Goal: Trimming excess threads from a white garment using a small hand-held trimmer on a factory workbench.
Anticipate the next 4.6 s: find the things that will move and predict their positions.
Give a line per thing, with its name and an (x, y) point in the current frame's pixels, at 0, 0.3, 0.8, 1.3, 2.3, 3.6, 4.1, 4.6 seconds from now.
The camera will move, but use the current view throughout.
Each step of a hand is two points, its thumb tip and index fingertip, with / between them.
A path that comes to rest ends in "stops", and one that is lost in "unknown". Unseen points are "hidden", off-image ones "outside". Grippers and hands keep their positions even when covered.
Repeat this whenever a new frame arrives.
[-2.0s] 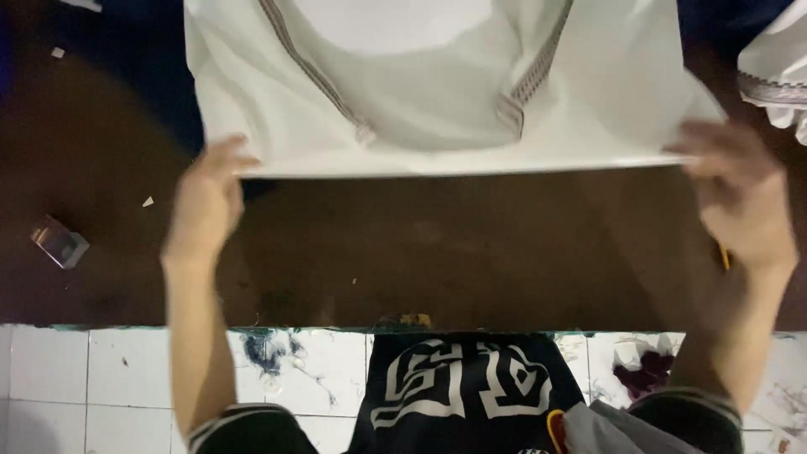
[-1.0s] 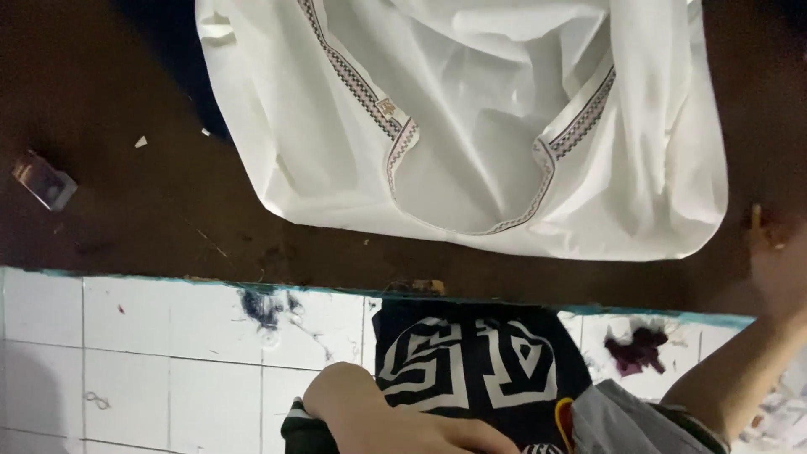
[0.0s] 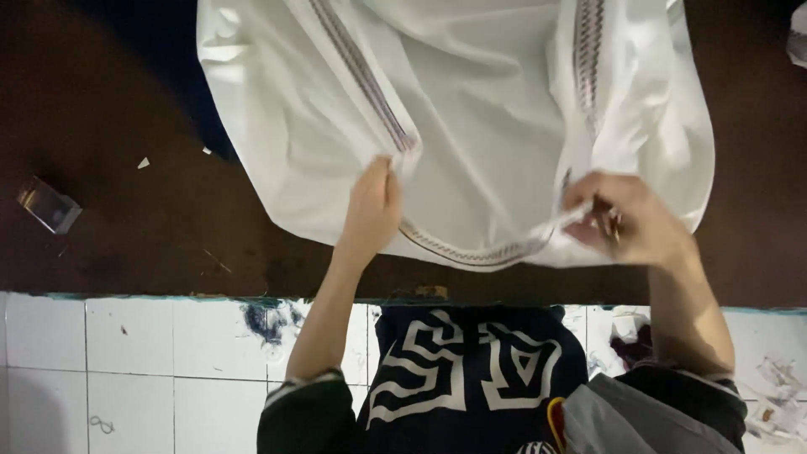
white shirt with patterned trim: (460, 120) (473, 127) (477, 149) (471, 147) (493, 129) (474, 92) (482, 76) (474, 106)
yellow thread snips: (610, 223) (625, 196) (684, 202) (669, 210) (756, 199) stops
left hand: (392, 171)/(394, 180) (391, 215)/(366, 193) (480, 281)/(476, 270) (356, 268)/(358, 271) (477, 264)/(475, 242) (489, 249)/(499, 240) (493, 250)/(500, 239) (483, 251)/(485, 224)
right hand: (560, 215)/(562, 198) (597, 192)/(603, 147) (670, 185)/(672, 211) (656, 196)/(648, 199) (567, 234)/(585, 204) outside outside outside

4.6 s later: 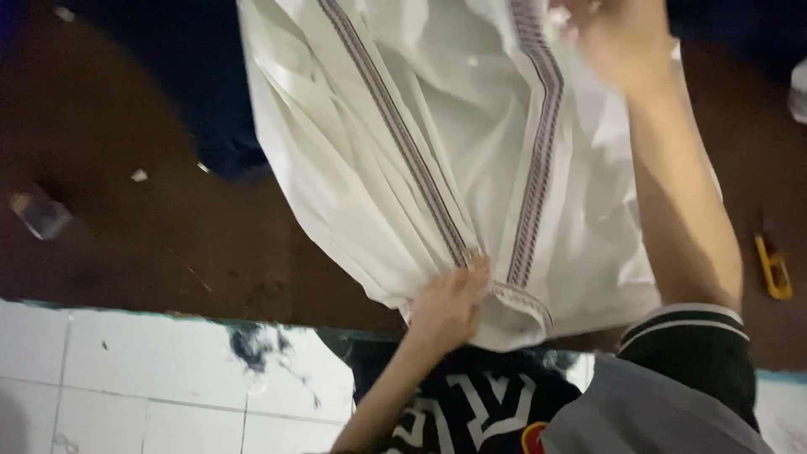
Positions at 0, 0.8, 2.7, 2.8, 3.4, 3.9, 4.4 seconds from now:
white shirt with patterned trim: (473, 145) (482, 176) (495, 190) (493, 190) (492, 187) (489, 188) (484, 191)
yellow thread snips: (770, 259) (770, 259) hidden hidden (532, 241) (502, 285) (498, 305)
left hand: (478, 293)/(481, 264) (470, 293)/(469, 289) (477, 296)/(477, 293) (479, 298)/(478, 295) (503, 340)/(505, 319) (471, 312)/(478, 307) (449, 311)/(456, 314)
right hand: (557, 36)/(578, 21) (509, 312)/(510, 307) unknown

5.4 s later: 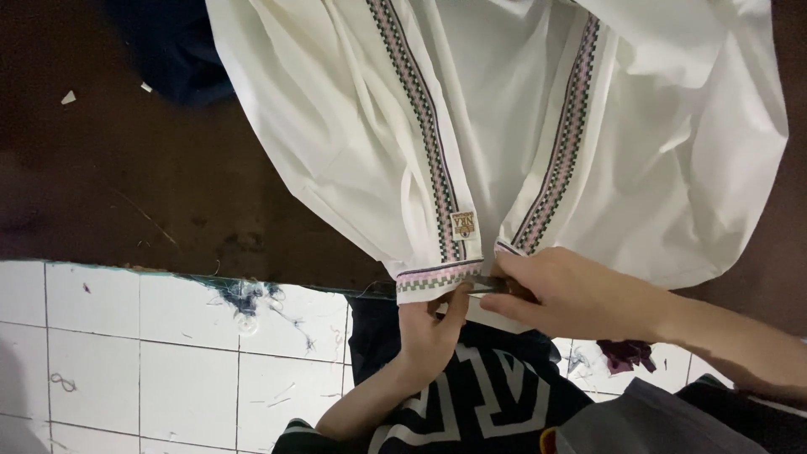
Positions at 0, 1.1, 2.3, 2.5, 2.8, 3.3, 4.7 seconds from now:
yellow thread snips: (494, 286) (496, 265) (505, 284) (476, 294) (486, 300) (531, 275) (517, 199)
left hand: (467, 288)/(460, 265) (457, 280)/(436, 235) (469, 268)/(473, 261) (460, 267)/(466, 250) (466, 280)/(469, 266) (459, 264)/(478, 255) (498, 291)/(458, 243)
right hand: (485, 305)/(509, 303) (464, 283)/(509, 302) (489, 274)/(479, 257) (482, 275)/(468, 268) (485, 294)/(478, 279) (519, 287)/(528, 262) (485, 207)/(483, 218)

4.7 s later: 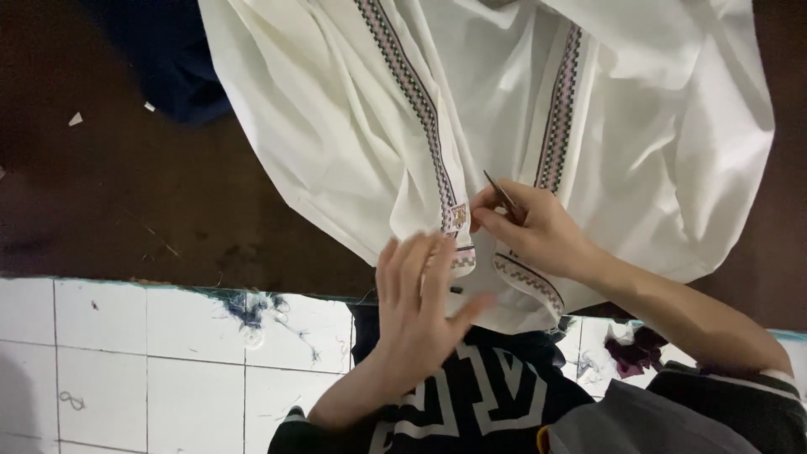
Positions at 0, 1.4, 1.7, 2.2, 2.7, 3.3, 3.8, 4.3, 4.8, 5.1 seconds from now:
yellow thread snips: (507, 202) (481, 209) (511, 218) (484, 235) (487, 232) (487, 226) (488, 220) (609, 172) (766, 194) (788, 220)
left hand: (491, 292)/(449, 246) (437, 233)/(442, 220) (445, 236)/(440, 243) (442, 253)/(452, 273) (443, 255)/(451, 270) (443, 252)/(452, 267) (446, 251)/(452, 268) (435, 255)/(429, 252) (429, 262)/(435, 244) (458, 257)/(460, 257)
right hand: (476, 211)/(475, 222) (468, 217)/(465, 204) (489, 234)/(493, 213) (481, 252)/(481, 231) (483, 248)/(490, 235) (484, 242)/(482, 229) (480, 238)/(487, 233) (593, 188)/(593, 155) (752, 202)/(797, 173) (627, 244)/(635, 235)

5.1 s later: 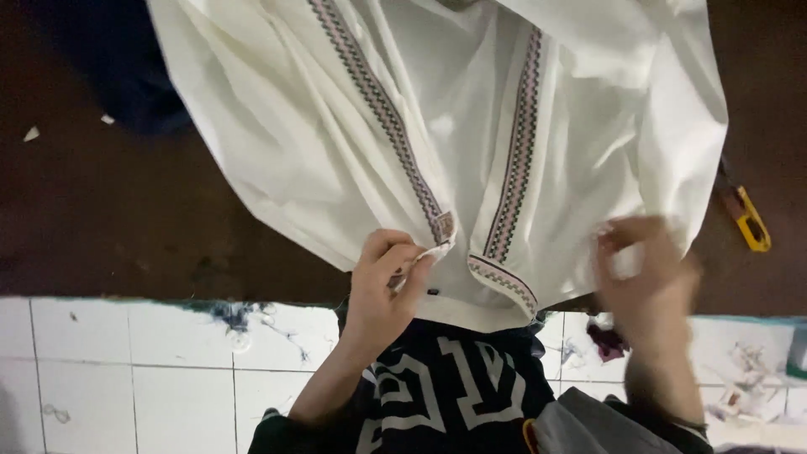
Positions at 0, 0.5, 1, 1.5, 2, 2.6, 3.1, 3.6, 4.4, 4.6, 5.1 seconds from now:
white shirt with patterned trim: (448, 139) (453, 117) (454, 107) (461, 116) (455, 125) (462, 49) (463, 69) (469, 82) (455, 95) (454, 98) (455, 107)
left hand: (429, 260)/(432, 259) (454, 253)/(451, 253) (467, 254)/(460, 253) (472, 256)/(466, 254) (478, 248)/(477, 246) (484, 227)/(483, 230) (485, 226)/(482, 234) (476, 227)/(476, 221) (486, 239)/(471, 227) (478, 232)/(469, 233) (474, 224)/(468, 230)
right hand: (596, 241)/(604, 232) (495, 273)/(491, 270) (481, 275)/(482, 274) (496, 259)/(512, 260) (482, 261)/(494, 258) (496, 229)/(494, 224) (492, 223)/(492, 217) (489, 221)/(493, 212) (477, 238)/(470, 238) (477, 240)/(470, 241) (476, 242)/(489, 235)

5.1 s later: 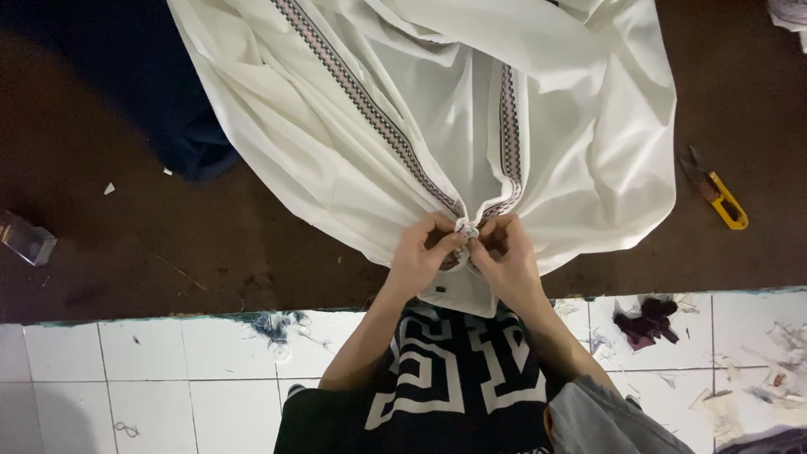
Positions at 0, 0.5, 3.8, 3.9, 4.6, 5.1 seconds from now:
white shirt with patterned trim: (439, 132) (437, 133) (422, 112) (426, 120) (434, 144) (441, 151)
left hand: (464, 227)/(461, 233) (446, 278)/(455, 216) (468, 292)/(469, 254) (458, 286)/(459, 249) (450, 284)/(456, 245) (452, 312)/(463, 269)

